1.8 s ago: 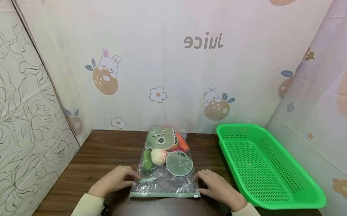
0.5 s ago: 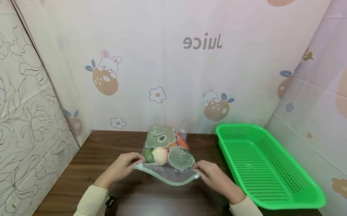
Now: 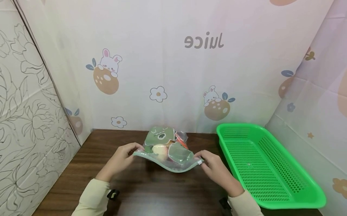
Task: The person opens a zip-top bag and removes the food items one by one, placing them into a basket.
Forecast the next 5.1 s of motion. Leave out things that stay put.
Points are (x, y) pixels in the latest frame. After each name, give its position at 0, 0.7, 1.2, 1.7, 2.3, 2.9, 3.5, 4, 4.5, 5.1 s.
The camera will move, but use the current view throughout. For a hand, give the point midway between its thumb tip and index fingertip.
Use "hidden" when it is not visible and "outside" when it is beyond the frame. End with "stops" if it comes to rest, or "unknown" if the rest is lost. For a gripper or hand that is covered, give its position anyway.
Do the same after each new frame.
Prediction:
clear zip-top bag: (167, 151) (167, 143) (166, 138) (167, 135) (168, 139) (166, 142) stops
long green pepper: (147, 149) (146, 145) (144, 141) (143, 138) (144, 139) (146, 141) (147, 144) stops
left hand: (146, 153) (143, 138) (140, 128) (141, 117) (143, 109) (143, 112) (146, 113) (149, 105) (177, 108) (198, 113)
right hand: (201, 161) (204, 145) (206, 132) (207, 121) (208, 113) (203, 113) stops

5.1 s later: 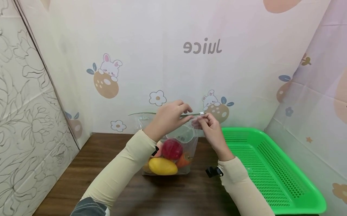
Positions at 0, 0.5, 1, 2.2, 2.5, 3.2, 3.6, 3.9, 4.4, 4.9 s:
left hand: (197, 116) (197, 113) (201, 113) (203, 113) (197, 113) (184, 113) (180, 113) stops
right hand: (203, 118) (206, 115) (207, 116) (205, 116) (207, 116) (208, 117) (208, 117) (207, 115) (193, 113) (188, 115)

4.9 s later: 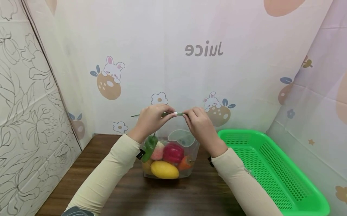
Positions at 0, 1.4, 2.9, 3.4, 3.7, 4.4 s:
left hand: (180, 115) (162, 115) (160, 118) (156, 119) (151, 119) (141, 118)
right hand: (189, 116) (189, 118) (170, 119) (171, 119) stops

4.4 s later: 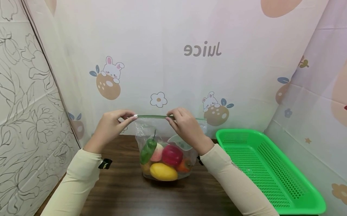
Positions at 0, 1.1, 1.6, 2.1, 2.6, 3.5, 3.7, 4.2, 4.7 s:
left hand: (140, 118) (167, 119) (168, 119) (168, 121) (169, 117) (171, 124) (168, 123) (166, 119) (169, 125)
right hand: (172, 119) (176, 120) (177, 122) (175, 126) (178, 128) (179, 144) (179, 147) (178, 153) (177, 152)

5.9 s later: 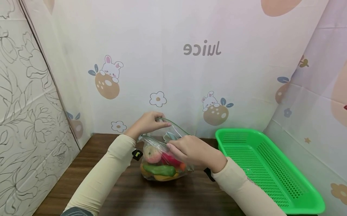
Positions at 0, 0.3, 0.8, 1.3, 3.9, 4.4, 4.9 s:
long green pepper: (160, 170) (160, 170) (160, 170) (160, 170) (154, 169) (154, 159) (163, 147)
right hand: (178, 152) (175, 147) (171, 149) (171, 150) (171, 168) (164, 156) (171, 151)

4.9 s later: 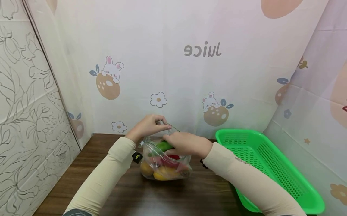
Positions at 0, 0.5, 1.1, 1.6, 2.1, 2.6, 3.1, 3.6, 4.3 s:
long green pepper: (164, 146) (179, 141) (215, 141) (238, 150) (241, 165) (244, 178) (246, 185) stops
right hand: (172, 151) (187, 145) (220, 144) (243, 154) unknown

